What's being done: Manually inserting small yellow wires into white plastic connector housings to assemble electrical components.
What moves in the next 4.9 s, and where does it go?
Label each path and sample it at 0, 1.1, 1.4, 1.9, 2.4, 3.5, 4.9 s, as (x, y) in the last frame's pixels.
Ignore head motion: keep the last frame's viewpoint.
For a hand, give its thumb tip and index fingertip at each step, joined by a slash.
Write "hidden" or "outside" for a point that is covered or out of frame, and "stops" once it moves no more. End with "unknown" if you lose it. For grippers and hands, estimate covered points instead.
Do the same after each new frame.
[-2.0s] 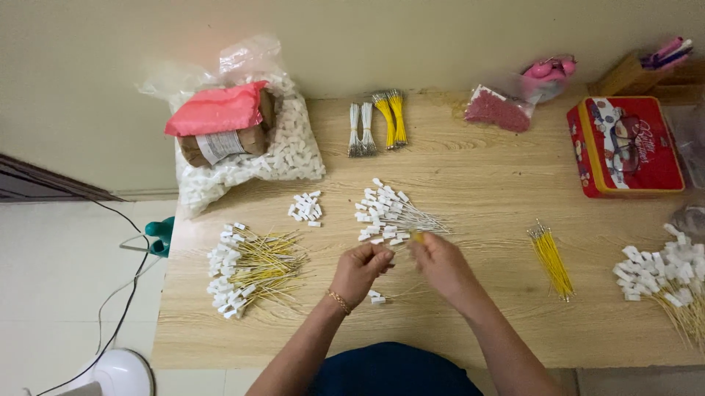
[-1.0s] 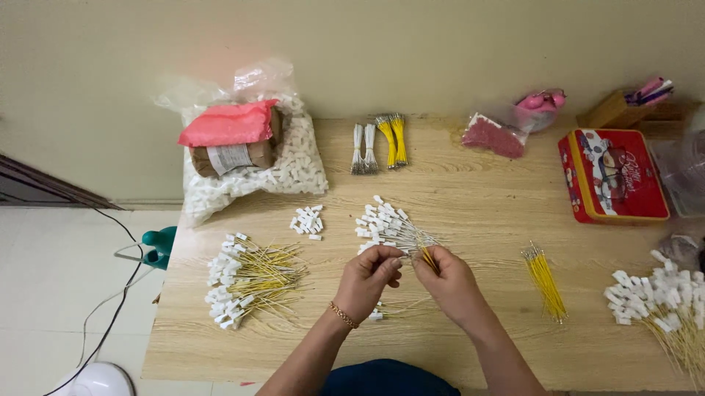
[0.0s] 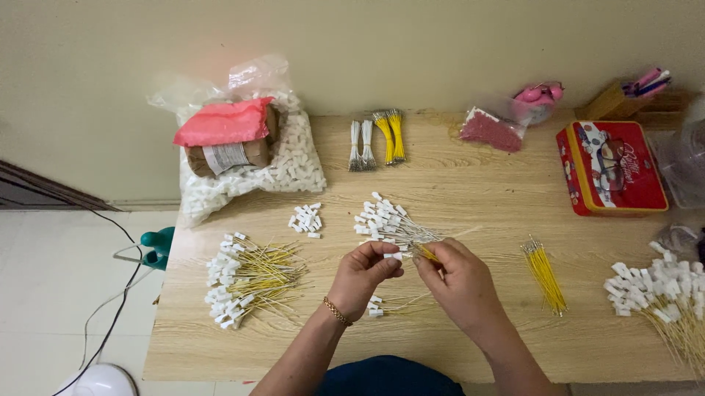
bunch of yellow wires: (427, 253) (424, 261) (422, 259) (460, 249) (445, 261) (439, 257) (427, 261)
white connector with wire: (393, 255) (399, 264) (403, 265) (388, 296) stops
white connector with wire: hidden hidden hidden (378, 255) (379, 247) (400, 258) (402, 266)
left hand: (395, 263)/(397, 252) (398, 268)/(404, 261) (400, 266)/(405, 257) (382, 293)/(383, 283) (394, 262)/(392, 254) (399, 262)/(401, 248) (401, 270)/(403, 259)
right hand: (421, 263)/(421, 255) (421, 270)/(422, 270) (415, 267)/(419, 264) (455, 253)/(448, 256) (432, 267)/(434, 267) (425, 264)/(425, 271) (416, 268)/(419, 270)

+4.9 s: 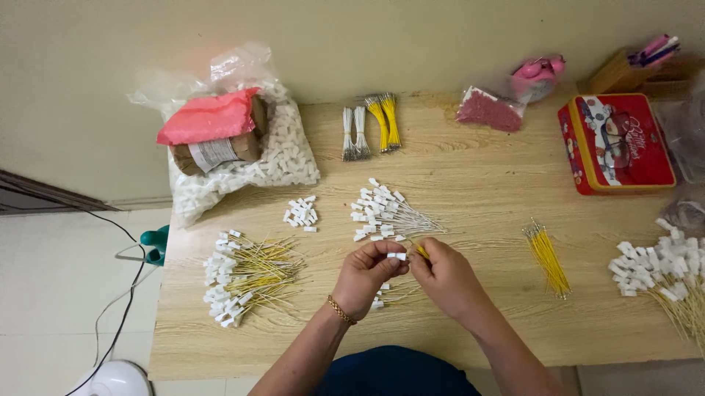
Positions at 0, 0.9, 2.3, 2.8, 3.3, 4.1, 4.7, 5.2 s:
bunch of yellow wires: (422, 251) (449, 241) (441, 248) (429, 251) (438, 246) stops
white connector with wire: (377, 238) (388, 231) (397, 247) (401, 253) (384, 282) stops
white connector with wire: hidden hidden hidden hidden (380, 236) (395, 247) (403, 251) (401, 250)
left hand: (396, 261)/(398, 249) (403, 244)/(401, 238) (396, 251)/(396, 237) (398, 256)/(401, 245) (389, 275)/(387, 264) (399, 249)/(401, 245) (407, 250)/(407, 249) (395, 246)/(399, 241)
right hand: (410, 259)/(414, 260) (436, 249)/(436, 245) (424, 256)/(424, 258) (417, 260)/(421, 264) (435, 254)/(430, 255) (417, 254)/(416, 252) (418, 256)/(416, 250) (421, 254)/(418, 257)

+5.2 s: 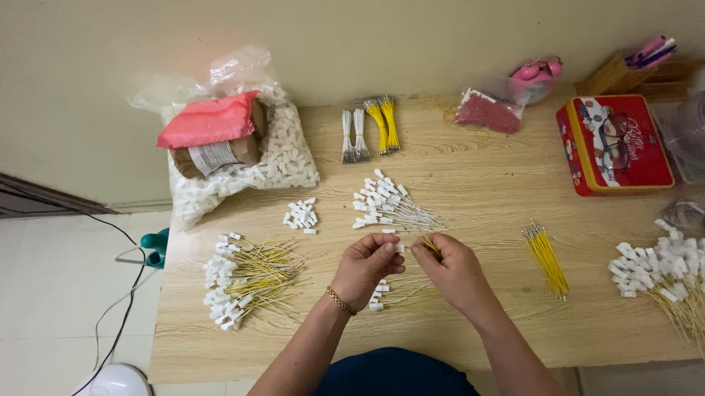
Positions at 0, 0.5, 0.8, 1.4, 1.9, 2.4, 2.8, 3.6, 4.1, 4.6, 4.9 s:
white connector with wire: (398, 249) (395, 248) (396, 250) (377, 259) hidden hidden hidden hidden hidden hidden hidden
white connector with wire: (389, 231) (389, 231) (389, 231) (389, 231) (388, 231) (397, 245) stops
left hand: (392, 245)/(396, 239) (387, 244)/(391, 238) (388, 247)/(390, 241) (380, 265)/(377, 257) (390, 239)/(382, 232) (398, 247)/(401, 244) (397, 246)/(398, 243) (397, 246)/(399, 251) (391, 243)/(395, 242) stops

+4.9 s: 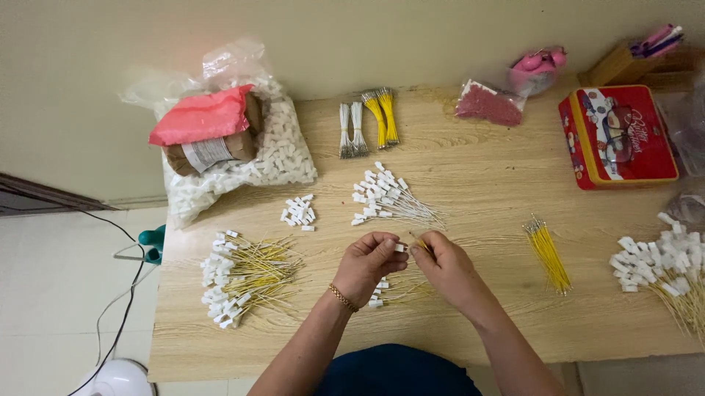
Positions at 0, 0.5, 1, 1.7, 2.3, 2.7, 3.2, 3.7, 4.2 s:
bunch of yellow wires: (423, 244) (414, 254) (437, 241) (424, 243) (427, 248) (428, 251) (430, 250) (419, 254) (414, 259)
white connector with wire: (399, 247) (397, 260) (410, 263) (410, 263) (410, 263) (410, 263) (410, 263) hidden hidden
white connector with wire: hidden (360, 224) (359, 213) (369, 233) (387, 238) (391, 243) (393, 243) (395, 251) (388, 259)
left hand: (390, 241)/(394, 239) (395, 258)/(394, 256) (374, 222)/(376, 216) (376, 240)/(373, 230) (392, 241)/(390, 228) (392, 249)/(392, 233) (393, 247)/(395, 232) (394, 253)/(398, 242) (371, 233)/(373, 222)
right hand: (415, 253)/(415, 252) (414, 259)/(409, 261) (433, 243)/(430, 244) (406, 250)/(405, 244) (414, 247)/(414, 244) (416, 251)/(415, 250) (419, 251)/(416, 247) (411, 256)/(409, 255) (413, 265)/(411, 270)

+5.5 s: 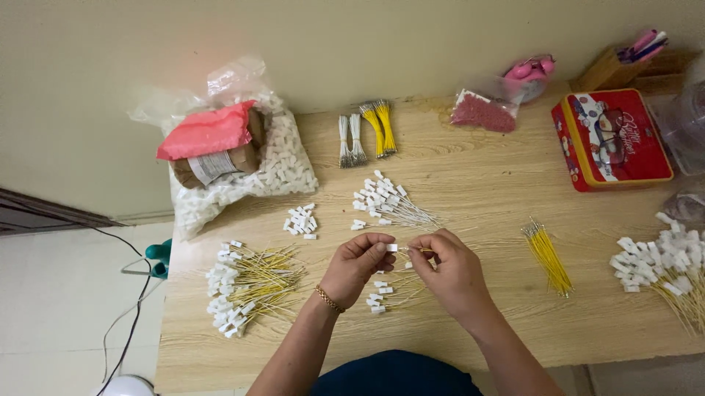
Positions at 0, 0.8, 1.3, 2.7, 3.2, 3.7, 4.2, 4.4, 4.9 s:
bunch of yellow wires: (425, 251) (415, 253) (409, 263) (428, 249) (423, 250) (412, 251) hidden hidden hidden
bunch of yellow wires: (549, 256) (549, 256) (549, 256) (549, 256) (549, 256) (549, 256) (537, 237) (538, 242) (563, 223)
white connector with wire: (359, 223) (359, 223) (359, 223) (392, 243) (399, 246) (401, 252) hidden hidden hidden
left hand: (382, 245)/(390, 240) (384, 251)/(391, 247) (368, 244)/(369, 240) (386, 244)/(383, 238) (392, 248)/(390, 241) (398, 256)/(395, 249) (416, 276)/(415, 246) (412, 272)/(414, 253) (357, 237)/(352, 217)
right hand: (413, 255)/(413, 249) (407, 258)/(408, 257) (404, 270)/(404, 275) (416, 251)/(416, 251) (417, 254)/(414, 253) (411, 259)/(414, 258) (537, 240)/(555, 238) (533, 239)/(540, 243) (561, 221)/(567, 220)

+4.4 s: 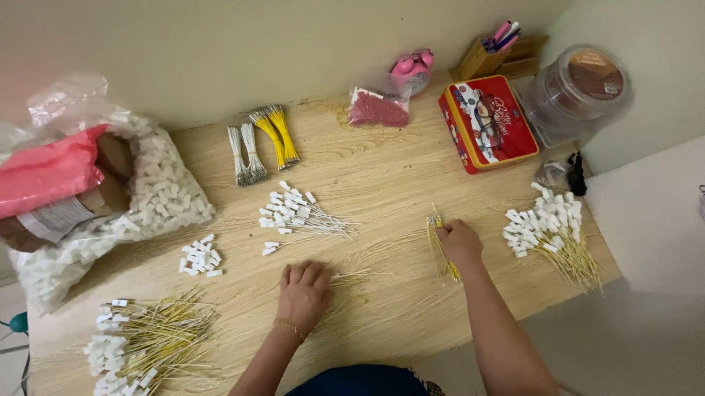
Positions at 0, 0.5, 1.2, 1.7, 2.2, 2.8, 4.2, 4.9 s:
bunch of yellow wires: (443, 233) (459, 214) (382, 243) (304, 309) (319, 283) (305, 296) (317, 290) (309, 293)
white connector with wire: (270, 247) (267, 248) (271, 253) (308, 247) (305, 276) (266, 255) (294, 281) (299, 285)
left hand: (331, 290)/(330, 270) (267, 266)/(257, 246) (274, 262)/(263, 256) (303, 258)/(304, 246) (298, 285)/(305, 274) (259, 262)/(264, 255) (293, 288)/(292, 272) (290, 293)/(292, 281)
right hand: (439, 230)/(446, 231) (458, 210)/(463, 207) (390, 248)/(386, 249) (317, 306)/(321, 310) (326, 282)/(322, 281) (313, 293)/(318, 298) (320, 288)/(317, 277) (313, 291)/(311, 287)

